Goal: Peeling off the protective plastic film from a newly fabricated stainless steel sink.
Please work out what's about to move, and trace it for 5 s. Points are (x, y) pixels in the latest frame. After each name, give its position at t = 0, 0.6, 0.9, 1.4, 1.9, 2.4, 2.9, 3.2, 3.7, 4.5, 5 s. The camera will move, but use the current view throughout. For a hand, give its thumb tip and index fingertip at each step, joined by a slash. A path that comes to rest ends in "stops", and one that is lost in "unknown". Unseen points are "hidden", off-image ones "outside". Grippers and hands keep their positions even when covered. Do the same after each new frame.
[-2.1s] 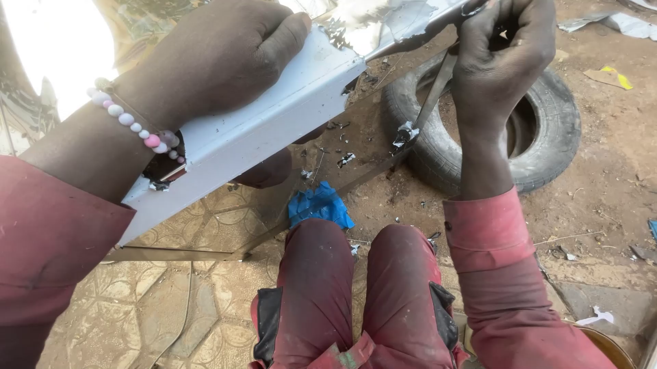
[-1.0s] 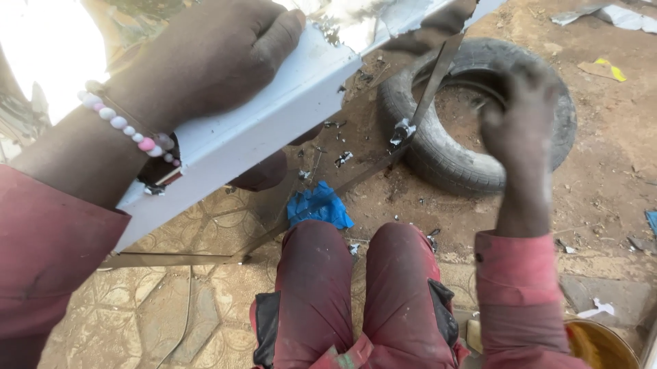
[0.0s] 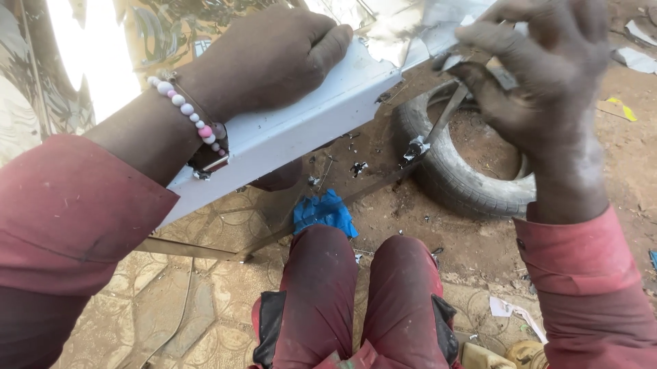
torn piece of white protective film: (467, 31) (451, 41) (457, 52) (466, 70) (450, 68) (455, 64) (452, 66) (454, 67) (487, 62) (472, 42) (501, 38)
left hand: (348, 33)/(315, 64) (343, 33)/(307, 67) (349, 35)/(314, 67) (349, 33)/(313, 65) (346, 41)/(304, 73) (350, 37)/(323, 73) (349, 43)/(319, 82) (354, 47)/(330, 77) (354, 47)/(321, 72) (357, 48)/(322, 74) (359, 39)/(327, 75)
right hand: (465, 48)/(460, 29) (478, 23)/(468, 25) (512, 123)/(484, 138) (458, 35)/(471, 36) (468, 18)/(463, 38) (445, 57)/(454, 43) (451, 51)/(458, 40) (457, 48)/(466, 43) (467, 51)/(467, 29) (470, 8)/(466, 14) (483, 23)/(467, 18)

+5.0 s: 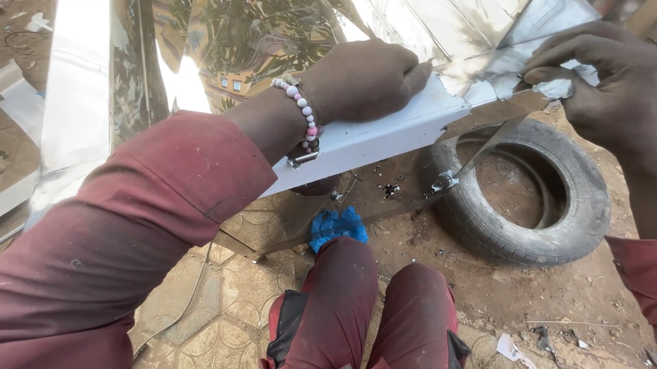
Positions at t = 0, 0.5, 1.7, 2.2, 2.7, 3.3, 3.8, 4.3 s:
left hand: (432, 69)/(394, 95) (427, 69)/(390, 90) (275, 146)/(285, 115) (312, 161)/(305, 148) (246, 109)/(248, 105) (249, 116)/(251, 119) (249, 104)/(235, 133) (240, 116)/(235, 136)

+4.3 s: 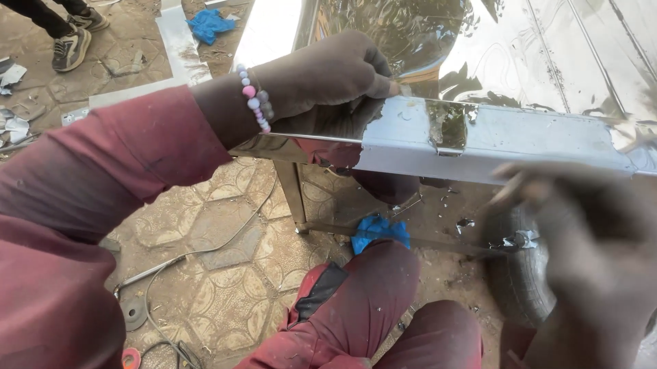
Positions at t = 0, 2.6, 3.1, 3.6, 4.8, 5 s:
left hand: (392, 93)/(383, 108) (310, 178)/(313, 162) (311, 162)/(319, 173) (277, 174)/(284, 187) (329, 81)/(326, 58) (327, 83)/(327, 67)

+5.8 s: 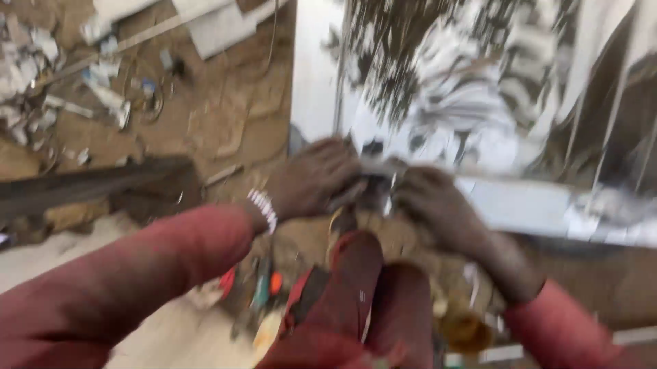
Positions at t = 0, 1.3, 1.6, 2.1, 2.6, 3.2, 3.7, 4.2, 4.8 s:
left hand: (362, 196)/(361, 165) (364, 153)/(359, 113) (359, 155)/(355, 120) (353, 159)/(348, 125) (351, 158)/(344, 128) (351, 160)/(344, 133) (351, 160)/(346, 131) (349, 154)/(342, 137) (356, 151)/(350, 139)
right hand: (396, 208)/(389, 197) (392, 186)/(418, 189) (403, 188)/(413, 188) (395, 190)/(402, 192) (398, 191)/(405, 192) (391, 188)/(417, 213) (390, 190)/(399, 197) (391, 194)/(414, 197) (409, 184)/(416, 183)

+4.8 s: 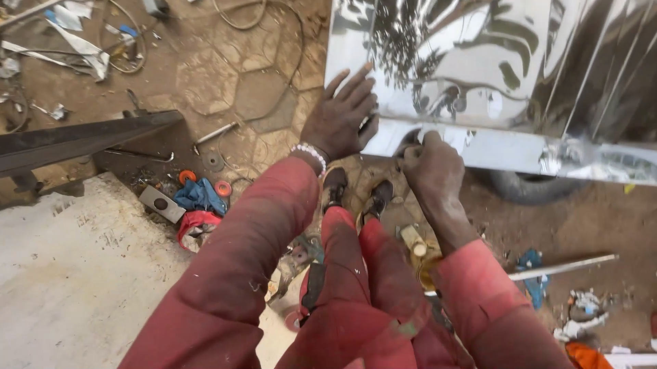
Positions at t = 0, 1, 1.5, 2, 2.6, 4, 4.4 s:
right hand: (415, 150)/(421, 150) (423, 141)/(427, 148) (424, 138)/(428, 150) (429, 141)/(429, 147) (424, 138)/(438, 149) (375, 245)/(398, 231) (427, 179)/(438, 181)

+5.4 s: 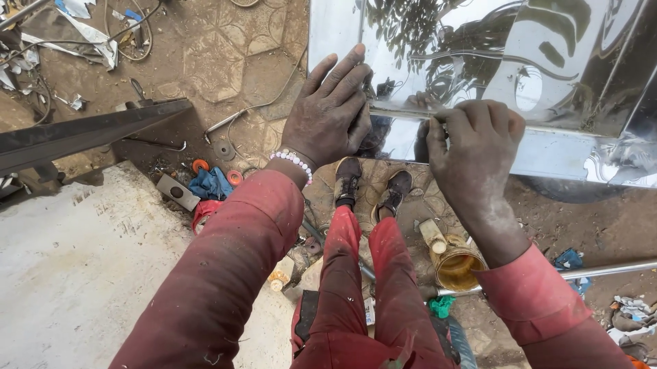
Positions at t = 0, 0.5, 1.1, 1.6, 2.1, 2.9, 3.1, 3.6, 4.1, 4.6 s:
white protective film strip: (452, 133) (443, 139) (443, 135) (425, 132) (435, 129) (440, 143) (444, 147) (441, 140) (446, 131) (451, 126)
right hand: (431, 119)/(449, 117) (433, 120)/(445, 126) (423, 128)/(445, 131) (428, 123)/(448, 129) (435, 126)/(451, 127) (439, 130)/(466, 125) (445, 127)/(455, 133) (438, 131)/(461, 150) (458, 149)/(458, 158) (450, 132)/(454, 140)

